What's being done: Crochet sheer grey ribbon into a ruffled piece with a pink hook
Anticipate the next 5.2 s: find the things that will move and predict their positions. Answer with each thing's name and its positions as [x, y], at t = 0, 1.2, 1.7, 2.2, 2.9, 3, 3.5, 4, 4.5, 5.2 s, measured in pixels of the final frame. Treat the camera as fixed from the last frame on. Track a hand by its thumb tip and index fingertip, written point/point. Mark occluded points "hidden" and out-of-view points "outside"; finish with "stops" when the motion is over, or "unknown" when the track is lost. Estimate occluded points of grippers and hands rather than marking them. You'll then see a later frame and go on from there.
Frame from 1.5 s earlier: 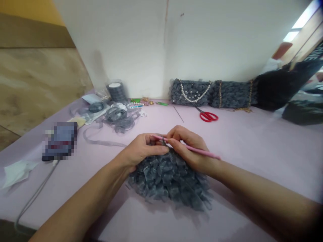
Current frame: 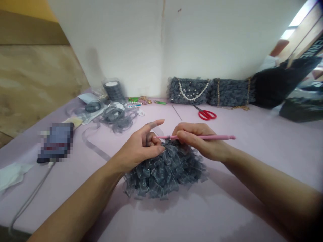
pink crochet hook: [196, 138] [195, 137] [204, 138] [197, 155] [194, 143] [201, 136] [189, 129] [195, 135] [190, 134] [192, 132]
grey ruffled crochet piece: [165, 169] [165, 168] [164, 166] [162, 160] [161, 161] [163, 161] [167, 163] [166, 162] [163, 163] [161, 162]
left hand: [167, 147]/[164, 121] [162, 138]/[162, 121] [158, 146]/[159, 119] [153, 142]/[156, 116] [159, 140]/[153, 116] [159, 139]/[153, 116] [161, 142]/[158, 119] [162, 139]/[158, 119] [160, 144]/[157, 121] [157, 142]/[154, 121]
right hand: [175, 132]/[183, 146] [175, 131]/[181, 144] [180, 135]/[174, 145] [172, 143]/[178, 153] [172, 134]/[175, 147] [176, 127]/[181, 147] [178, 118]/[195, 140] [170, 128]/[171, 142] [172, 126]/[171, 141] [175, 124]/[171, 136]

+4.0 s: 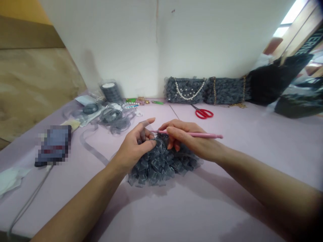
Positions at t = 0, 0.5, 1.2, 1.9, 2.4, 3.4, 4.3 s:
pink crochet hook: [190, 134] [186, 133] [187, 131] [187, 154] [179, 162] [188, 147] [190, 147]
grey ruffled crochet piece: [163, 161] [160, 163] [158, 161] [157, 160] [154, 163] [152, 165] [154, 169]
left hand: [159, 139]/[154, 119] [157, 144]/[153, 121] [153, 142]/[151, 121] [150, 142]/[150, 117] [154, 140]/[151, 120] [149, 144]/[156, 128] [146, 146]/[156, 133]
right hand: [166, 128]/[167, 141] [167, 126]/[167, 141] [171, 124]/[167, 136] [167, 143]/[169, 152] [162, 145]/[165, 152] [168, 143]/[162, 147] [169, 144]/[157, 147]

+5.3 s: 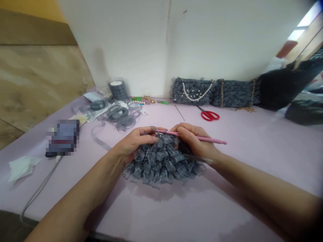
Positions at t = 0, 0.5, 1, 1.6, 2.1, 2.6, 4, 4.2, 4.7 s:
pink crochet hook: [192, 136] [195, 137] [192, 140] [193, 141] [188, 147] [190, 136] [199, 142] [198, 142] [190, 139]
grey ruffled crochet piece: [164, 162] [163, 162] [164, 164] [165, 164] [164, 167] [168, 167] [161, 177] [159, 181] [159, 180]
sheer grey ribbon strand: [100, 143] [100, 142] [100, 142] [101, 143] [106, 143] [107, 142] [102, 139] stops
left hand: [161, 141]/[166, 131] [160, 136]/[164, 133] [164, 140]/[169, 136] [165, 134]/[161, 117] [169, 139]/[166, 124] [170, 144]/[168, 123] [159, 149]/[167, 133] stops
right hand: [176, 128]/[171, 139] [178, 131]/[173, 144] [174, 134]/[175, 146] [173, 132]/[182, 144] [173, 139]/[178, 147] [177, 128]/[185, 142] [178, 143]/[177, 147] [179, 143]/[181, 150] [173, 135]/[174, 145]

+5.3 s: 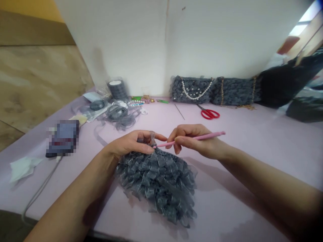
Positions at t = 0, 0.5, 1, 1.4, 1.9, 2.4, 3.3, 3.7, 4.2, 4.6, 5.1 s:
pink crochet hook: [192, 139] [188, 139] [194, 137] [194, 140] [199, 138] [198, 139] [199, 137] [195, 139] [199, 138] stops
grey ruffled crochet piece: [159, 182] [169, 168] [166, 165] [165, 170] [167, 165] [167, 167] [167, 166] [167, 168] [168, 165] stops
sheer grey ribbon strand: [100, 140] [104, 142] [101, 140] [105, 140] stops
left hand: [156, 153]/[166, 142] [171, 144]/[169, 130] [154, 128]/[162, 123] [164, 138]/[167, 120] [164, 144]/[163, 117] [167, 135]/[166, 123] [165, 140]/[166, 122] [165, 142]/[167, 124] [161, 147]/[166, 121] [160, 146]/[163, 119] [163, 143]/[164, 120]
right hand: [174, 140]/[178, 150] [169, 132]/[175, 143] [175, 129]/[181, 143] [174, 133]/[181, 144] [178, 134]/[179, 145] [176, 133]/[176, 145] [177, 132]/[174, 142] [175, 134]/[175, 145] [178, 134]/[182, 148] [180, 138]/[183, 150] [181, 137]/[179, 148]

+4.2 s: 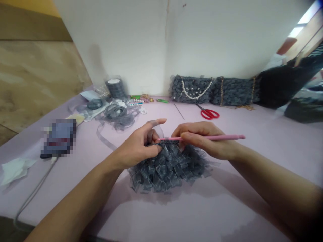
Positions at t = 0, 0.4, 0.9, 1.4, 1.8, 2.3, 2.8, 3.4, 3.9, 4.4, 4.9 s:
pink crochet hook: [201, 138] [203, 140] [203, 138] [202, 141] [186, 162] [187, 149] [201, 139] [186, 151] [188, 150] [195, 150] [188, 145]
grey ruffled crochet piece: [168, 167] [169, 165] [168, 167] [168, 162] [161, 161] [163, 167] [161, 165] [167, 169] [166, 170] [160, 175] [168, 181]
left hand: [161, 148]/[166, 121] [160, 147]/[163, 119] [163, 143]/[163, 120] [160, 143]/[161, 117] [160, 141]/[160, 116] [165, 142]/[166, 127] [159, 143]/[164, 127] [168, 137]/[164, 120] [170, 141]/[167, 122] [158, 146]/[164, 132] [167, 151]/[171, 140]
right hand: [179, 135]/[182, 149] [181, 139]/[184, 151] [182, 138]/[179, 149] [179, 136]/[176, 147] [166, 145]/[173, 151] [171, 145]/[177, 150] [177, 137]/[177, 147] [169, 138]/[180, 147] [173, 144]/[178, 149] [175, 147]/[177, 152] [173, 140]/[174, 149]

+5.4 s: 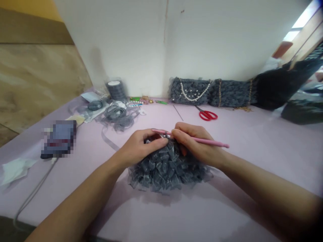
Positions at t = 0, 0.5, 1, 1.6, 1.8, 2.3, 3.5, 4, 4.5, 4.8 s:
pink crochet hook: [192, 138] [193, 138] [196, 138] [195, 146] [181, 159] [197, 143] [190, 147] [193, 143] [186, 149] [190, 146]
grey ruffled crochet piece: [168, 167] [164, 172] [167, 167] [162, 159] [161, 163] [160, 167] [166, 169] [168, 169] [162, 169] [163, 168]
sheer grey ribbon strand: [108, 141] [110, 140] [111, 141] [112, 143] [113, 143] [108, 140] [114, 141] [115, 140] [115, 143] [111, 141]
left hand: [167, 139]/[170, 135] [164, 139]/[166, 118] [165, 149]/[163, 119] [158, 142]/[158, 114] [163, 140]/[157, 118] [159, 143]/[162, 127] [167, 144]/[165, 123] [166, 140]/[166, 123] [169, 143]/[166, 126] [166, 142]/[165, 125]
right hand: [171, 131]/[182, 145] [175, 132]/[182, 145] [177, 135]/[180, 147] [173, 140]/[174, 147] [166, 142]/[172, 149] [176, 138]/[170, 145] [169, 138]/[181, 147] [170, 136]/[183, 146] [170, 142]/[175, 147] [173, 142]/[180, 148]

